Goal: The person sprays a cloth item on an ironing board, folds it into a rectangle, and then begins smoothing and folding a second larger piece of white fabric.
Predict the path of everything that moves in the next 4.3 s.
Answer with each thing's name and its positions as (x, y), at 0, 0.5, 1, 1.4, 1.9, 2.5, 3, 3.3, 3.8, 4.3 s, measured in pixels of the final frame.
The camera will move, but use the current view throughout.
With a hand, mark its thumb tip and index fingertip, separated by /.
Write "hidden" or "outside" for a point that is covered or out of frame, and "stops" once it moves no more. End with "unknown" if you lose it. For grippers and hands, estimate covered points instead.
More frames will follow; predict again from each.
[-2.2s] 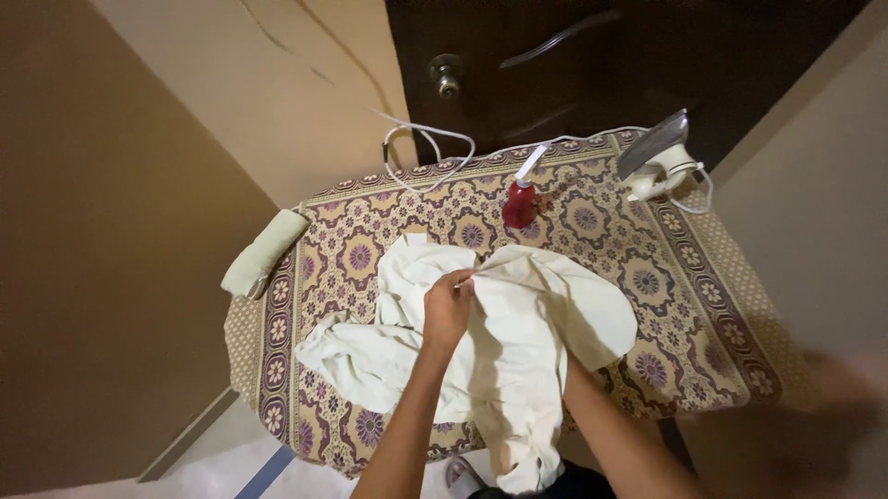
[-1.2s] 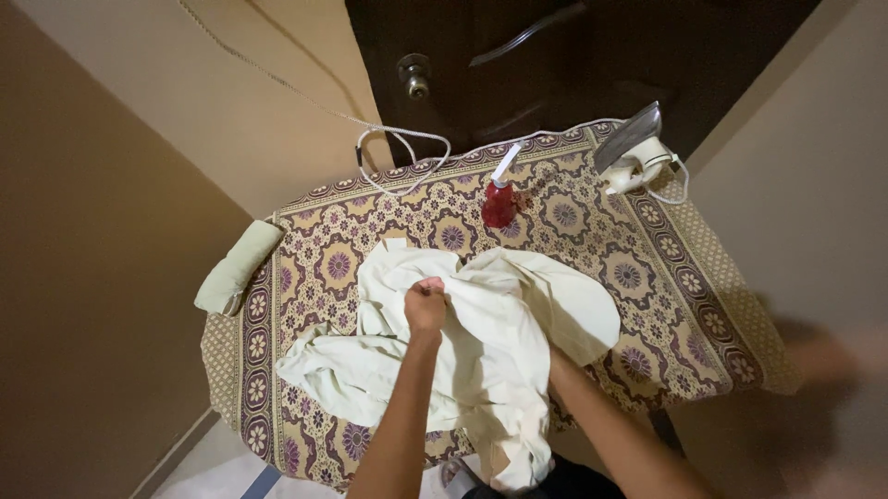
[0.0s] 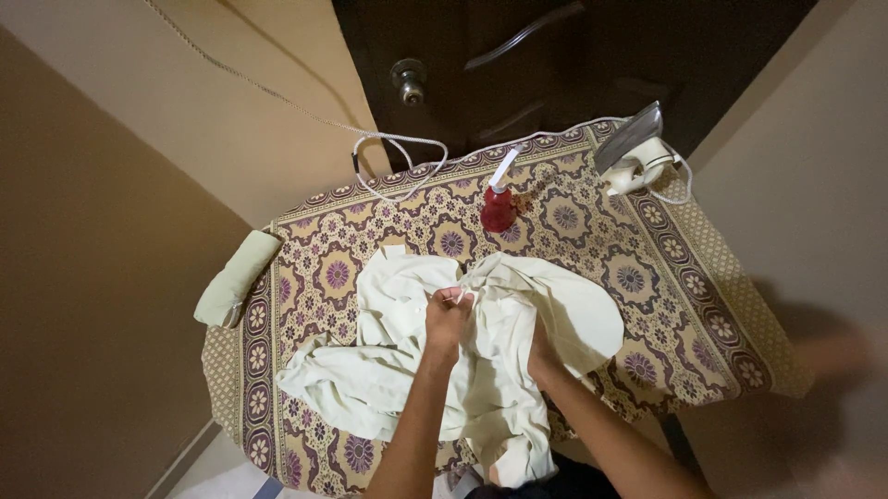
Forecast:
left hand: (470, 296)/(462, 294) (476, 304)/(474, 322) (467, 312)/(466, 329) (466, 318)/(464, 339) (463, 311)/(464, 336) (458, 309)/(462, 335) (458, 300)/(467, 318) (453, 304)/(462, 325) (451, 301)/(454, 314) (448, 299)/(449, 311)

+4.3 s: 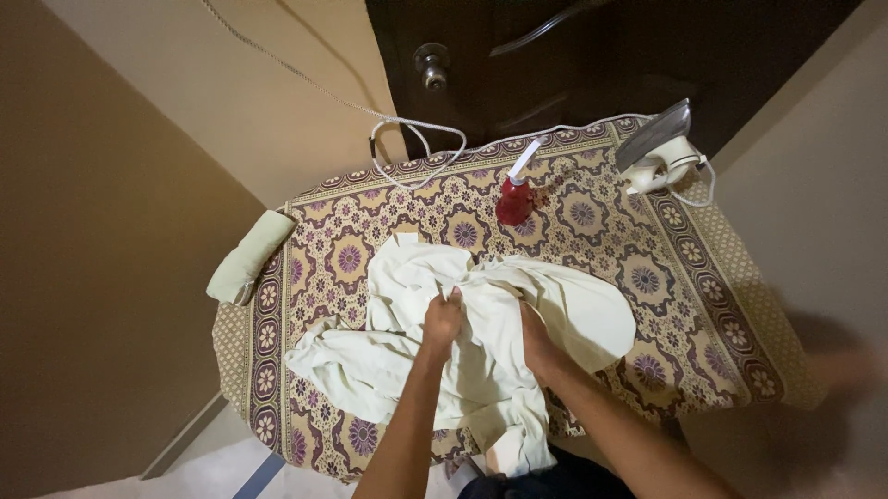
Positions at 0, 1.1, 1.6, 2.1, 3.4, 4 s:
left hand: (457, 293)/(458, 305) (470, 287)/(475, 293) (464, 288)/(468, 291) (451, 288)/(458, 291) (437, 305)/(441, 307) (436, 313)/(439, 309)
right hand: (503, 305)/(496, 315) (505, 306)/(496, 317) (504, 306)/(496, 317) (505, 306)/(497, 318) (584, 277)/(556, 276) (601, 276)/(594, 268)

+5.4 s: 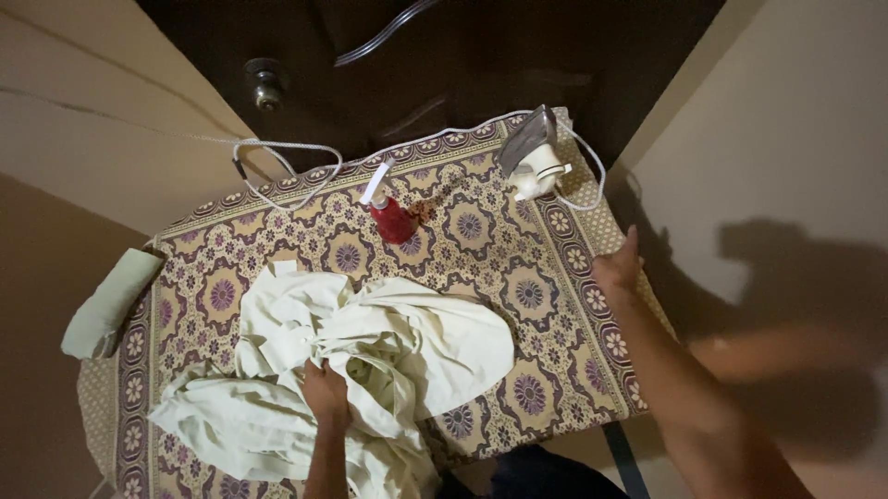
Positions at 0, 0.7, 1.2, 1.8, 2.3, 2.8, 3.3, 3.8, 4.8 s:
pale white shirt: (354, 363) (339, 380) (322, 379) (226, 394) (308, 348) (309, 350) (302, 375) (311, 367) outside
left hand: (328, 364)/(325, 359) (400, 420)/(360, 427) (219, 478)/(214, 452) outside (258, 360)/(231, 358) (279, 403)/(265, 405) (377, 444)/(382, 403) (233, 406)/(206, 407) (257, 483)/(301, 469)
right hand: (605, 262)/(636, 227) (451, 331)/(461, 288) (534, 266)/(540, 247) (603, 244)/(615, 230) (506, 304)/(531, 287) (405, 391)/(405, 392) (417, 365)/(415, 363) (340, 421)/(356, 355) outside

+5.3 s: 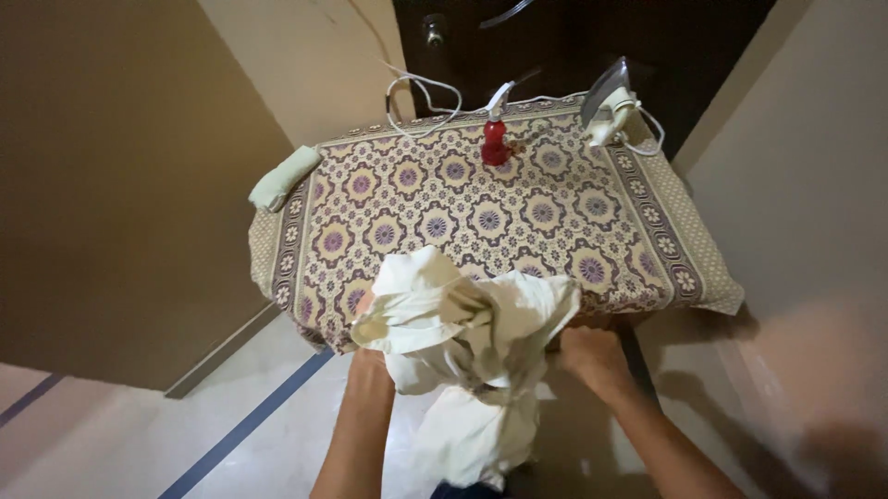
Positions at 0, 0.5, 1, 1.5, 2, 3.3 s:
pale white shirt: (465, 347) (437, 355) (450, 340) (459, 331) (450, 327) (466, 294)
left hand: (394, 273)/(423, 266) (382, 288)/(407, 277) (334, 301)/(345, 297) (365, 287)/(366, 277) (333, 285)/(329, 277) (301, 280)/(296, 271)
right hand: (549, 353)/(566, 347) (496, 378)/(481, 364) (529, 289)/(532, 286) (511, 304)/(514, 298) (542, 287)/(533, 290) (622, 239)/(613, 232)

